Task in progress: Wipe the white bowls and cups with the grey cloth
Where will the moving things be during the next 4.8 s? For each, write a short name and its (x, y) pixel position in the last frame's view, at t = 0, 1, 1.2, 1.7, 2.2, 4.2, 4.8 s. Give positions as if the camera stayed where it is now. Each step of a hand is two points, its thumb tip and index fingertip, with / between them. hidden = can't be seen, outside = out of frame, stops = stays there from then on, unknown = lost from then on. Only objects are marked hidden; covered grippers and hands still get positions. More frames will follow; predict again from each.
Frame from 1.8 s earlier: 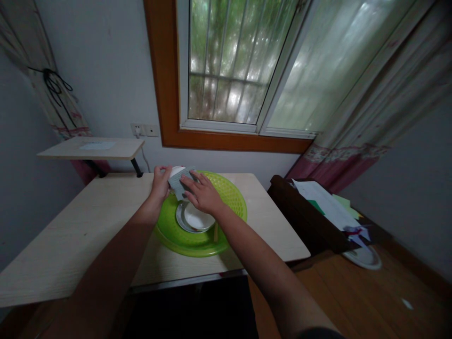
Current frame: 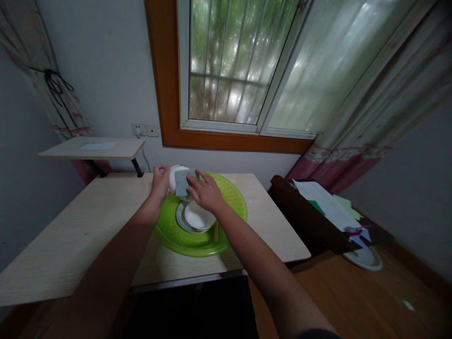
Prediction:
white bowl with red and black pattern: (179, 178) (179, 178) (179, 179) (184, 185) (184, 182) (193, 178) (194, 179)
grey cloth: (182, 183) (182, 183) (188, 184) (190, 177) (194, 176) (205, 177) (204, 175)
left hand: (170, 166)/(165, 167) (169, 165)/(164, 167) (170, 165)/(164, 166) (182, 170)/(177, 169) (173, 167)/(172, 168) (192, 183)/(187, 168) (194, 189)/(186, 175)
right hand: (189, 190)/(187, 178) (190, 190)/(185, 178) (193, 186)/(192, 175) (192, 186)/(189, 172) (194, 182)/(193, 170) (196, 183)/(203, 165) (197, 185)/(201, 166)

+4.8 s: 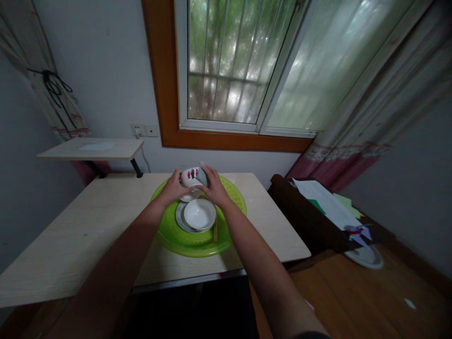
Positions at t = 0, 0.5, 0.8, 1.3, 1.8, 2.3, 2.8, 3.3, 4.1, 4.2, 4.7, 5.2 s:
grey cloth: (203, 175) (200, 170) (194, 168) (200, 171) (209, 174) (206, 174) (203, 173) (195, 170) (205, 175) stops
right hand: (196, 185)/(201, 166) (201, 178)/(199, 166) (193, 186)/(188, 171) (197, 180)/(198, 164) (198, 179)/(209, 162) (201, 179)/(204, 164) (200, 182)/(200, 167) (192, 187)/(190, 170) (204, 177)/(207, 165) unknown

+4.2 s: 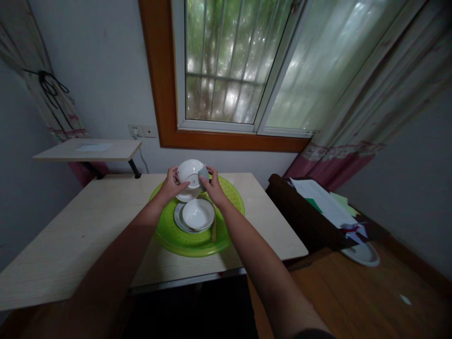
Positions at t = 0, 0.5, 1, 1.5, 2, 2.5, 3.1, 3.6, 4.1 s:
grey cloth: (204, 175) (204, 174) (203, 175) (197, 172) (191, 167) (196, 181) (199, 180) (193, 170) (200, 182)

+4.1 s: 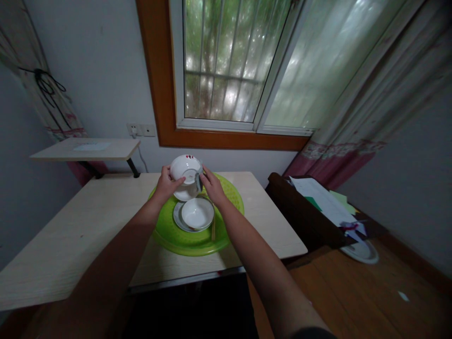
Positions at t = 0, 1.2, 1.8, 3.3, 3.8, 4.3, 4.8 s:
white bowl with red and black pattern: (186, 169) (191, 179) (185, 173) (187, 175) (182, 171) (183, 178) (179, 181)
grey cloth: (199, 181) (203, 175) (194, 169) (190, 170) (192, 170) (196, 174) (194, 176)
left hand: (185, 179)/(174, 168) (189, 183)/(182, 172) (187, 180)/(176, 169) (187, 181)/(181, 170) (178, 171)/(172, 167) (178, 171)/(176, 167) (171, 167)/(168, 169)
right hand: (201, 175)/(200, 165) (200, 178)/(200, 166) (195, 181)/(191, 167) (195, 185)/(187, 170) (197, 184)/(190, 169) stops

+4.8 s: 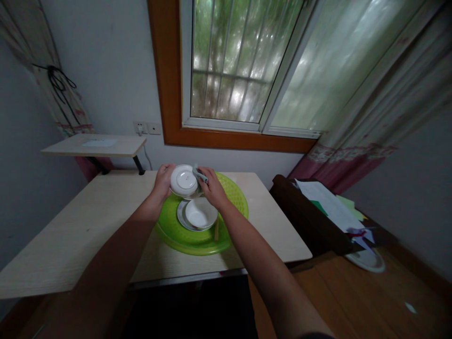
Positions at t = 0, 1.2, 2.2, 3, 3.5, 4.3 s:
grey cloth: (199, 175) (189, 191) (189, 191) (187, 192) (187, 194) (189, 191)
right hand: (200, 180)/(197, 169) (190, 193)/(186, 188) (194, 189)/(192, 185) (194, 190)/(192, 184) (191, 193)/(188, 188) (193, 188)/(192, 182)

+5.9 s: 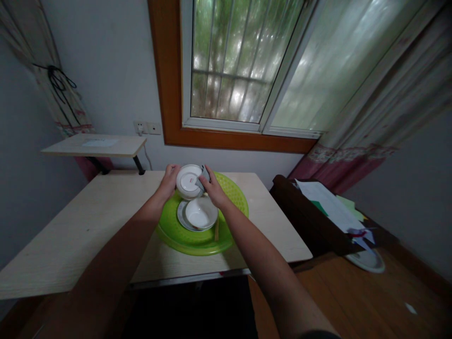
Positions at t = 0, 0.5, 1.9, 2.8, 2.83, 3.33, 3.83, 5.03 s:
white bowl with red and black pattern: (190, 181) (195, 180) (189, 172) (192, 172) (192, 172) (197, 178) (192, 174) (188, 169)
left hand: (180, 166)/(178, 167) (194, 183)/(190, 167) (191, 178)/(180, 166) (189, 175)/(180, 166) (189, 176)/(181, 167) (195, 186)/(190, 170) (196, 184)/(185, 172) (192, 180)/(180, 172)
right hand: (200, 176)/(204, 166) (208, 171)/(213, 163) (204, 177)/(201, 172) (199, 179)/(205, 164) (199, 179)/(206, 163) (201, 182)/(204, 165) (200, 180)/(199, 166) (197, 180)/(197, 164)

